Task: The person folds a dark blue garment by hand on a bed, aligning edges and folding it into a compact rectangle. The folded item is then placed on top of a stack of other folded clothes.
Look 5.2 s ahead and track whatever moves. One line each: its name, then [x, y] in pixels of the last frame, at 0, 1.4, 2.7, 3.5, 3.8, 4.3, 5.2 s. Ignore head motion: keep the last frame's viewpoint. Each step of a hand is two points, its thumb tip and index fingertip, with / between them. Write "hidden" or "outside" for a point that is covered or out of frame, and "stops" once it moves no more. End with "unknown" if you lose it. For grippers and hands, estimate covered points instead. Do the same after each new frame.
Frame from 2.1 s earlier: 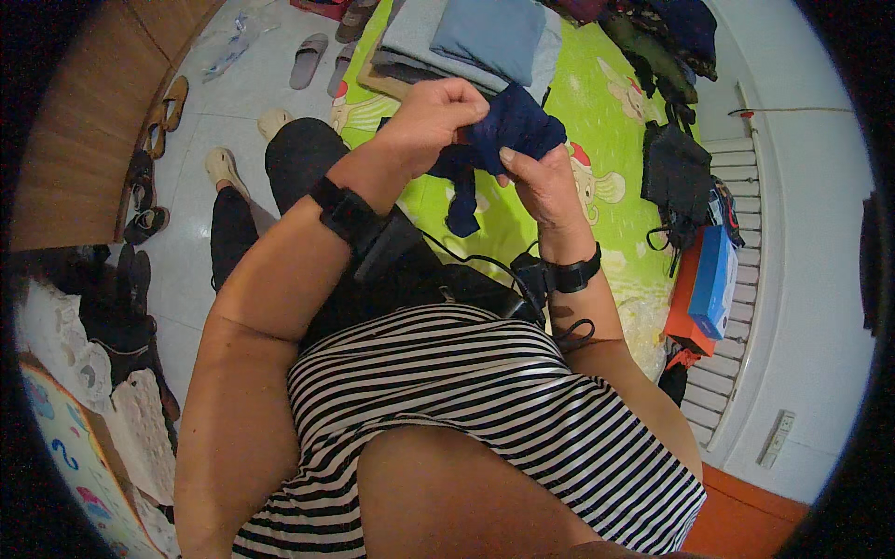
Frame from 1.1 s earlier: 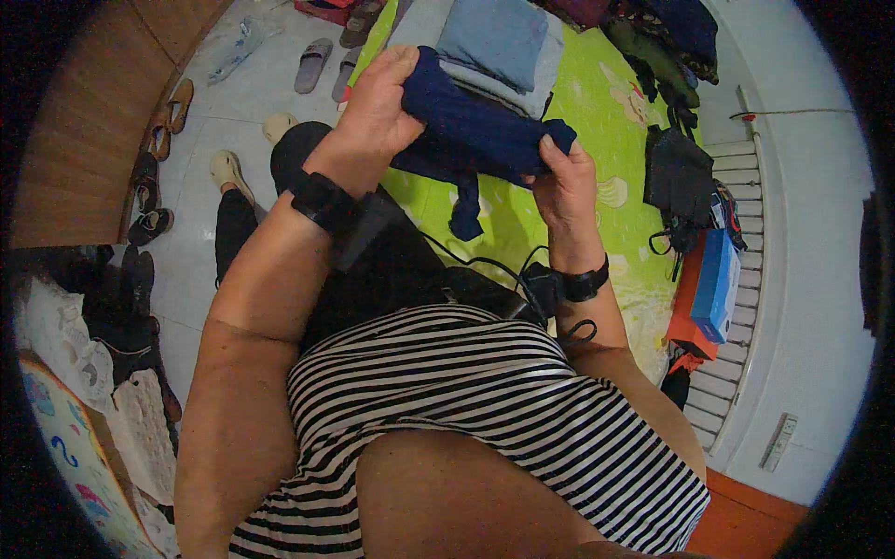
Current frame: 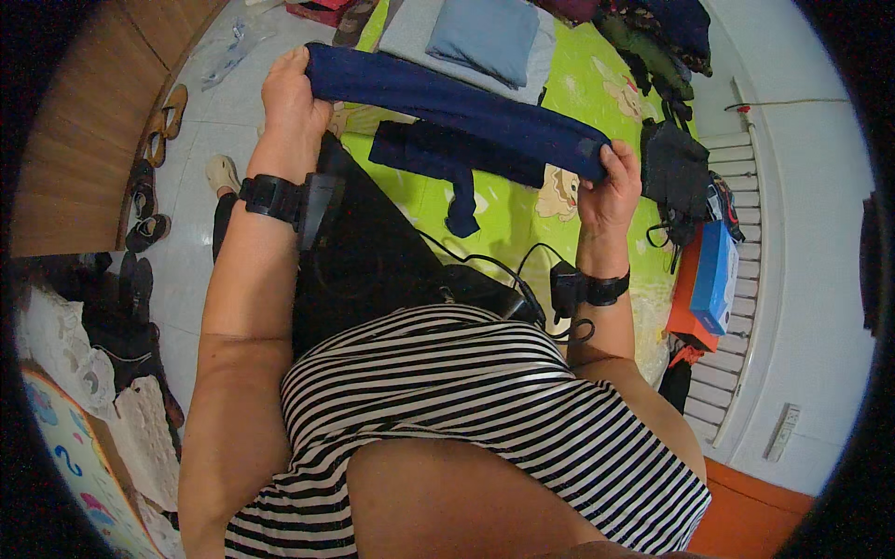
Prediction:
navy blue sock: [461, 108] [469, 157] [470, 198] [480, 192] stops
navy blue sock: [459, 177] [459, 177] [399, 127] [509, 143] [514, 157] [522, 145] [522, 161]
left hand: [299, 47]/[304, 42] [407, 144]/[397, 127] [354, 93]/[348, 91] [497, 136]/[501, 130] [508, 139]/[501, 129] [470, 129]/[470, 125] [512, 146]/[517, 139]
right hand: [608, 148]/[613, 140] [530, 177]/[534, 181] [522, 215]/[537, 206] [516, 119]/[493, 130] [513, 134]/[505, 128] [570, 122]/[533, 111] [516, 159]/[517, 137]

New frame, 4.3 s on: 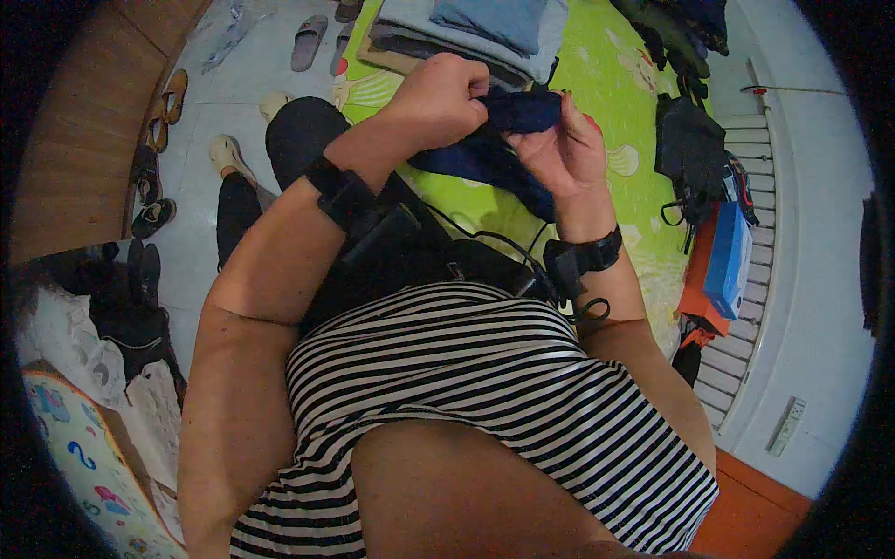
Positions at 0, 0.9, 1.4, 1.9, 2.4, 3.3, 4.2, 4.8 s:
navy blue sock: [519, 113] [521, 128] [549, 129] [562, 105] [561, 110] [509, 110] [479, 96] [476, 104]
left hand: [471, 99]/[471, 95] [514, 116]/[520, 109] [485, 170]/[507, 158] [474, 133]/[495, 107] [472, 109]/[482, 84] [506, 119]/[488, 109] [469, 69]/[475, 54] [440, 81]/[436, 66]
right hand: [578, 91]/[537, 79] [521, 131]/[521, 107] [638, 89]/[621, 80] [664, 106]/[660, 99] [657, 113]/[652, 106] [508, 105]/[499, 95] [484, 104]/[485, 91] [498, 90]/[494, 80]

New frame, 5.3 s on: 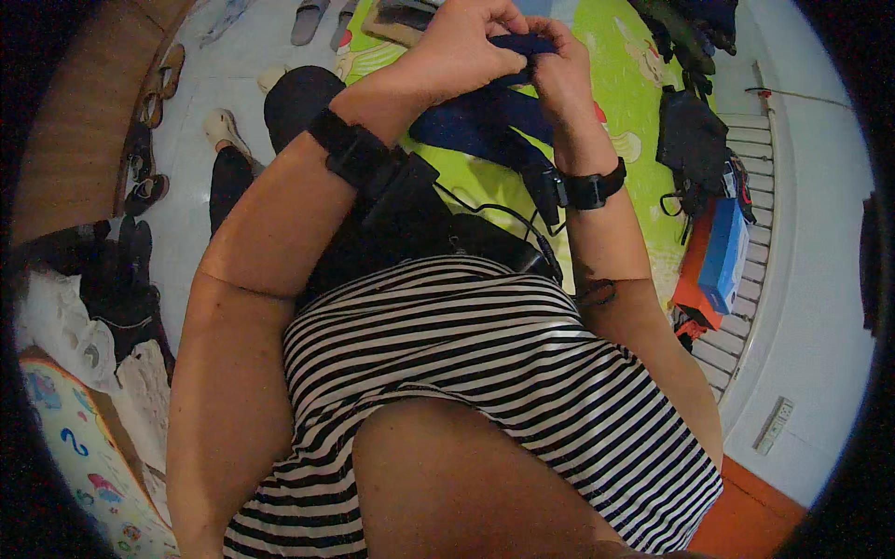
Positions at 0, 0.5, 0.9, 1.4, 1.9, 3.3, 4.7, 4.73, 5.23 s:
navy blue sock: [515, 59] [489, 57] [499, 59] [514, 60] [479, 73] [518, 59] [504, 56] [500, 57] [495, 76]
left hand: [509, 56]/[519, 31] [480, 27]/outside [469, 44]/[475, 21] [514, 58]/[535, 30] [459, 53]/[468, 41] [477, 19]/[496, 21] outside outside [499, 34]/[494, 53]
right hand: [525, 46]/[521, 21] [496, 56]/[503, 32] [508, 50]/[507, 15] [505, 51]/[517, 25] [484, 81]/[492, 50] [535, 74]/[553, 14] [583, 91]/[583, 68] [579, 89]/[576, 69] [516, 59]/[517, 68]

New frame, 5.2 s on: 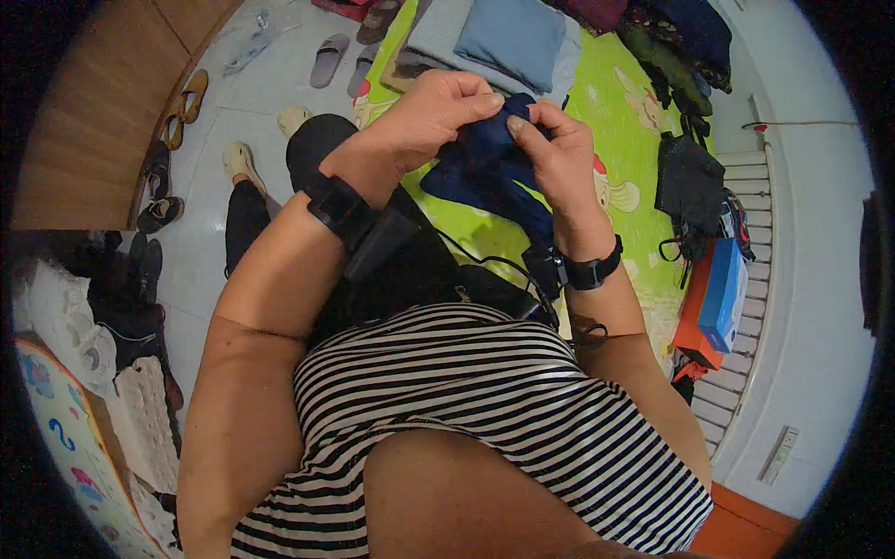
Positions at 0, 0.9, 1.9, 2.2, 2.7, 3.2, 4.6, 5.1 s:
navy blue sock: [494, 137] [486, 136] [489, 137] [497, 149] [520, 115] [505, 103] [493, 121] [510, 163]
left hand: [498, 99]/[493, 116] [495, 90]/[488, 114] [481, 93]/[468, 97] [498, 131]/[490, 128] [415, 72]/[419, 71] [369, 51]/[373, 52] [368, 70]/[378, 49] [425, 99]/[419, 90]
right hand: [513, 121]/[514, 129] [513, 125]/[505, 126] [516, 131]/[514, 122] [518, 132]/[514, 122] [621, 145]/[620, 121] [626, 150]/[637, 128] [611, 178]/[618, 151] [600, 180]/[605, 169]

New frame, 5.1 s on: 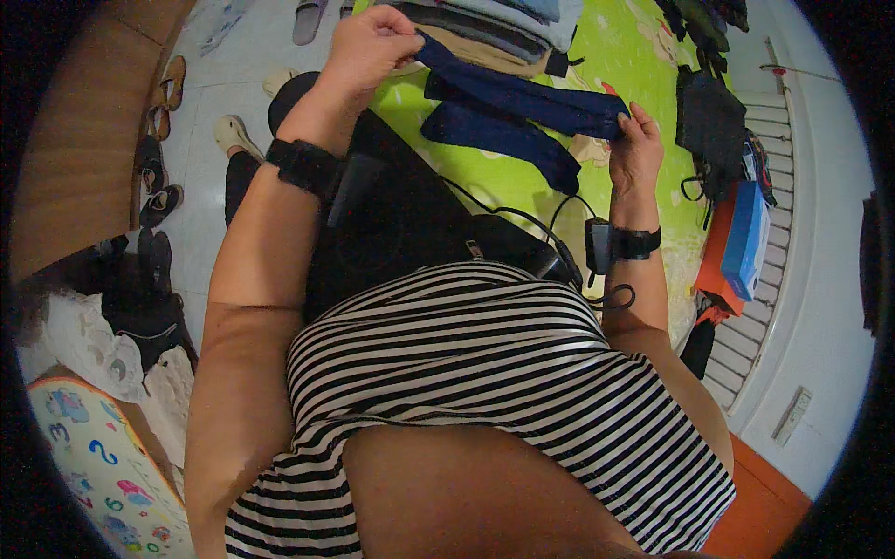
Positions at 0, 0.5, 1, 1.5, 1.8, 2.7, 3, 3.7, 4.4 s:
navy blue sock: [522, 98] [512, 142] [505, 136] [497, 135] [505, 123] [494, 127] stops
left hand: [417, 38]/[410, 28] [435, 124]/[431, 109] [428, 109]/[419, 101] [426, 96]/[421, 89] [425, 84]/[419, 81] [425, 79]/[415, 80] [423, 77]/[415, 79] [421, 78]/[415, 80] [427, 87]/[415, 84]
right hand: [622, 114]/[627, 102] [581, 163]/[585, 151] [561, 163]/[568, 168] [569, 155]/[571, 156] [592, 146]/[590, 148] [547, 152]/[553, 162] [579, 147]/[582, 158] [559, 182]/[558, 170] [533, 164]/[542, 164]

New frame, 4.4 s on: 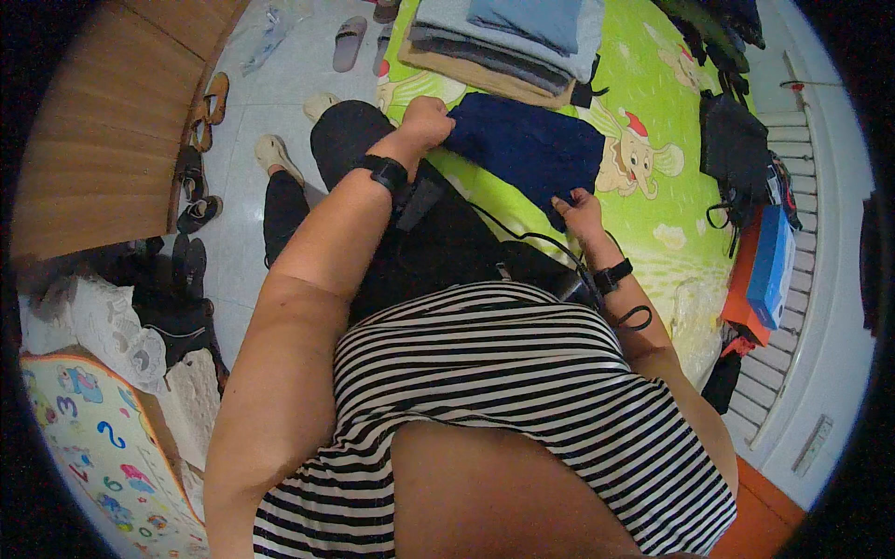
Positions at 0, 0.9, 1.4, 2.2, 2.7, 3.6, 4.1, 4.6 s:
navy blue sock: [513, 164] [533, 153] [517, 158] [522, 169] [524, 174] [526, 152] [515, 153] [514, 152]
left hand: [453, 123]/[442, 120] [450, 124]/[441, 120] [451, 127]/[443, 123] [439, 127]/[442, 117] [434, 145]/[439, 138] [445, 133]/[441, 124] [442, 127]/[449, 113] [451, 126]/[464, 109]
right hand: [555, 199]/[565, 198] [611, 197]/[605, 191] [581, 192]/[594, 186] [587, 213]/[595, 207] [592, 212]/[596, 204] [587, 188]/[594, 180] [515, 125]/[516, 111] [472, 121]/[468, 99]

